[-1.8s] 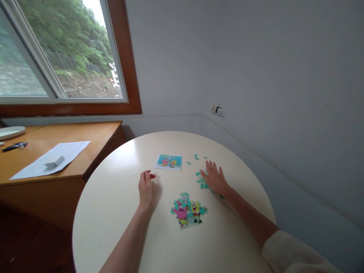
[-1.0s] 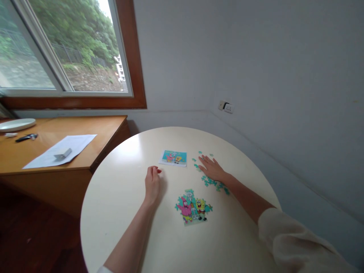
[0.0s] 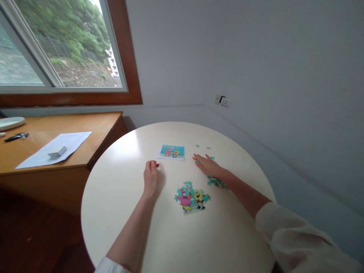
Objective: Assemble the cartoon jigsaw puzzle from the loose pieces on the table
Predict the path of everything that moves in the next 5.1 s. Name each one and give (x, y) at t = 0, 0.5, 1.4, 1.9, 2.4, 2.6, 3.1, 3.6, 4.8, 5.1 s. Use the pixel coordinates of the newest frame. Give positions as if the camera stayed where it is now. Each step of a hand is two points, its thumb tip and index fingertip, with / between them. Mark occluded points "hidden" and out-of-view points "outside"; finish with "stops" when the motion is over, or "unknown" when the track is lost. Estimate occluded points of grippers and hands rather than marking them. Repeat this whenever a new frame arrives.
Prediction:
small teal jigsaw piece: hidden hidden hidden hidden hidden hidden (215, 163) (209, 160) (184, 180) (183, 180)
left hand: (153, 162)/(157, 164) (153, 163)/(157, 163) (158, 164)/(159, 167) (165, 168)/(165, 172) (178, 176)/(179, 180) (173, 171)/(174, 176) (171, 171)/(172, 176) (170, 170)/(171, 175) (181, 180)/(183, 178) (180, 180)/(181, 180)
right hand: (195, 162)/(192, 159) (203, 175)/(197, 167) (222, 158)/(217, 155) (222, 160)/(216, 159) (214, 162)/(215, 161) (213, 162)/(215, 162) (214, 162)/(216, 162) (209, 160)/(208, 159) (184, 178)/(183, 178) (183, 179)/(183, 179)

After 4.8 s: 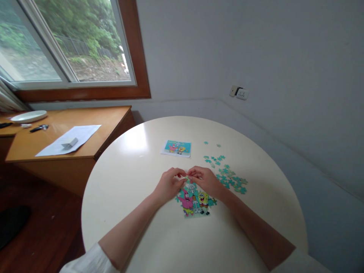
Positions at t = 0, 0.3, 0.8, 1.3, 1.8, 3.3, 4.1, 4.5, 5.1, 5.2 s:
small teal jigsaw piece: (188, 179) (186, 179) (185, 178) (184, 181) (185, 181) (185, 185) (185, 187) (185, 187) hidden hidden
left hand: (184, 179)/(186, 177) (183, 179)/(185, 179) (185, 180)/(184, 181) (184, 182)/(185, 182) (183, 183)/(185, 185) (184, 184)/(186, 186) (178, 182)/(186, 187) (179, 184)/(188, 188) (199, 213)/(203, 187) (199, 218)/(204, 189)
right hand: (187, 177)/(187, 177) (186, 178)/(186, 178) (186, 180)/(186, 180) (186, 180)/(185, 180) (187, 181)/(185, 180) (196, 172)/(192, 171) (198, 171)/(193, 170) (199, 171)/(194, 170) (202, 169)/(196, 169) (202, 168)/(196, 168)

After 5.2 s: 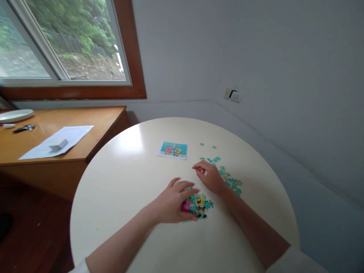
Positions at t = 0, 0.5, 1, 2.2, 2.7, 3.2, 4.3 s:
left hand: (196, 222)/(201, 192) (192, 221)/(196, 194) (195, 231)/(200, 200) (120, 152)/(131, 146) unknown
right hand: (198, 170)/(193, 171) (203, 168)/(197, 168) (208, 165)/(202, 164) (239, 144)/(251, 131) unknown

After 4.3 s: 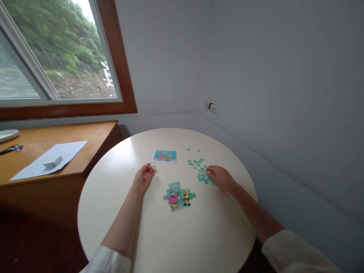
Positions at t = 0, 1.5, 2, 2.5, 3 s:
small teal jigsaw piece: hidden (205, 169) (204, 170) (181, 165) (170, 174)
left hand: (149, 165)/(148, 165) (150, 165)/(148, 166) (150, 166)/(149, 166) (153, 165)/(153, 166) (170, 172)/(169, 174)
right hand: (208, 174)/(206, 173) (206, 173)/(204, 171) (204, 174)/(204, 172) (181, 163)/(184, 163) (171, 174)/(173, 174)

